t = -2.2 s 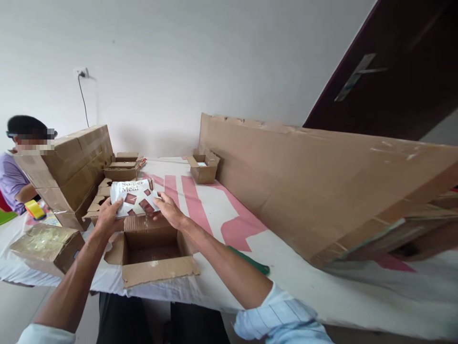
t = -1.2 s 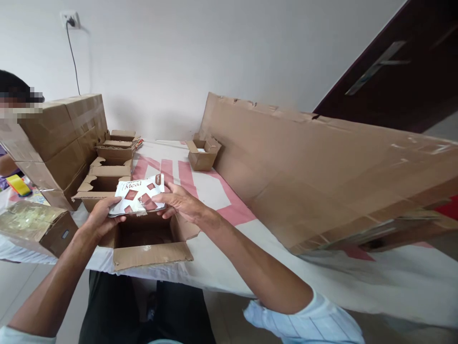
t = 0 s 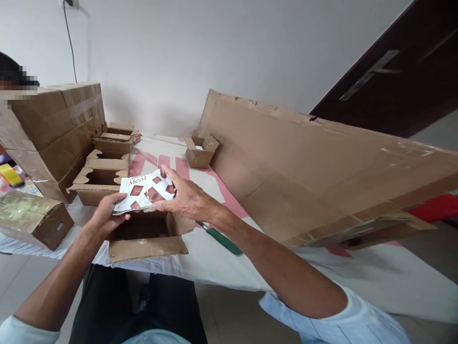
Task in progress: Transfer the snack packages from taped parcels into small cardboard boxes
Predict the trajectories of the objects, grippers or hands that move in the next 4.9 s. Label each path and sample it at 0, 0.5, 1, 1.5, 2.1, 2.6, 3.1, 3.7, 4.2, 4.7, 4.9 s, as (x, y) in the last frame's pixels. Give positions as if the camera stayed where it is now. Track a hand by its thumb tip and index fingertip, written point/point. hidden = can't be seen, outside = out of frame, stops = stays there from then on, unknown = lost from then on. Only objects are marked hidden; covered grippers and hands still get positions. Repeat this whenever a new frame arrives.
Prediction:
taped bundle of white Super Meal snack packets: (143, 192) (140, 201) (140, 202) (136, 199) (130, 203) (129, 198) (129, 187) (139, 180) (144, 179) (144, 178) (145, 186)
right hand: (153, 209)/(154, 178) (155, 208)/(150, 198) (154, 210)/(152, 199) (150, 211)/(146, 197) (138, 225)/(139, 195) (146, 214)/(138, 197) (152, 198)/(144, 184) (162, 184)/(165, 165) (161, 180)/(161, 177) (159, 179)/(159, 170) (161, 179)/(158, 179)

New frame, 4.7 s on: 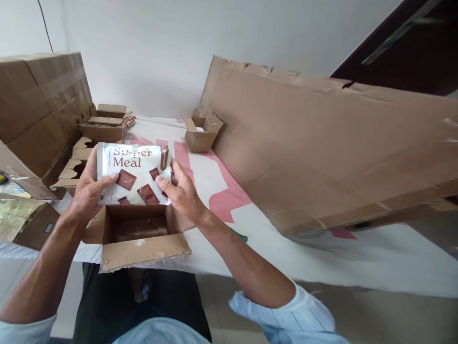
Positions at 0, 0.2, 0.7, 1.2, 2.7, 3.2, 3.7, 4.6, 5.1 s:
taped bundle of white Super Meal snack packets: (134, 174) (136, 184) (141, 195) (127, 199) (123, 204) (83, 206) (31, 220) outside outside
left hand: (122, 180)/(111, 144) (124, 177)/(124, 160) (115, 225)/(114, 177) (122, 208)/(119, 193) (121, 221)/(116, 219) (85, 228)/(86, 221) (36, 242)/(36, 239) outside outside
right hand: (152, 175)/(152, 163) (154, 175)/(151, 174) (161, 182)/(154, 187) (158, 182)/(148, 189) (141, 183)/(152, 190) (85, 184)/(104, 182) (34, 191)/(54, 186) outside unknown

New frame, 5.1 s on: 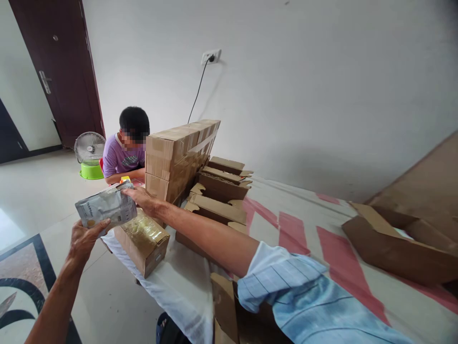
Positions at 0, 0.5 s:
left hand: (113, 219)/(106, 218) (111, 208)/(104, 206)

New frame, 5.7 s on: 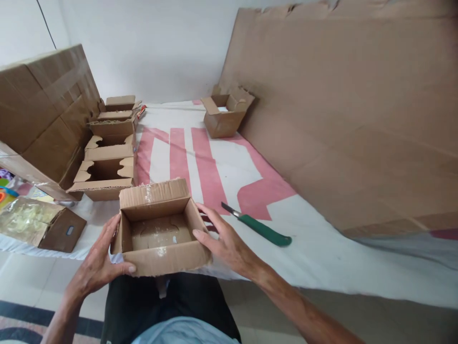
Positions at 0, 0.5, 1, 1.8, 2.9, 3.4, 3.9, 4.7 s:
small open cardboard box with ragged flaps: (159, 232) (161, 232) (162, 234) (163, 225) (177, 249) (187, 247) outside (418, 285)
left hand: (135, 265)/(121, 214) (141, 259)/(120, 215) (140, 261)/(118, 219) (141, 254)/(124, 204) (146, 298)/(123, 219) (161, 307)/(143, 217) unknown
right hand: (194, 228)/(190, 204) (201, 251)/(199, 219) (193, 274)/(200, 214) (190, 252)/(194, 203) (204, 256)/(200, 232) (223, 276)/(220, 277) unknown

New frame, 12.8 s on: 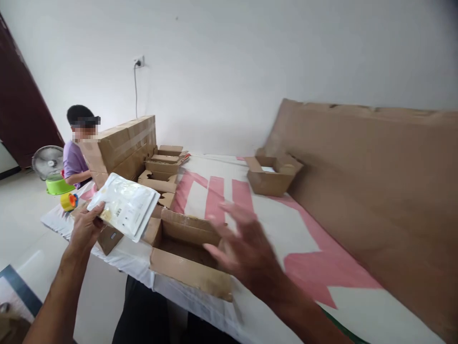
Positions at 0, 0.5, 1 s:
taped bundle of white Super Meal snack packets: (125, 205) (186, 208) (189, 216)
left hand: (106, 203)/(104, 202) (166, 207)/(162, 200) (168, 205)/(167, 200)
right hand: (213, 238)/(209, 222) (208, 210)/(201, 221) (205, 204)/(201, 213)

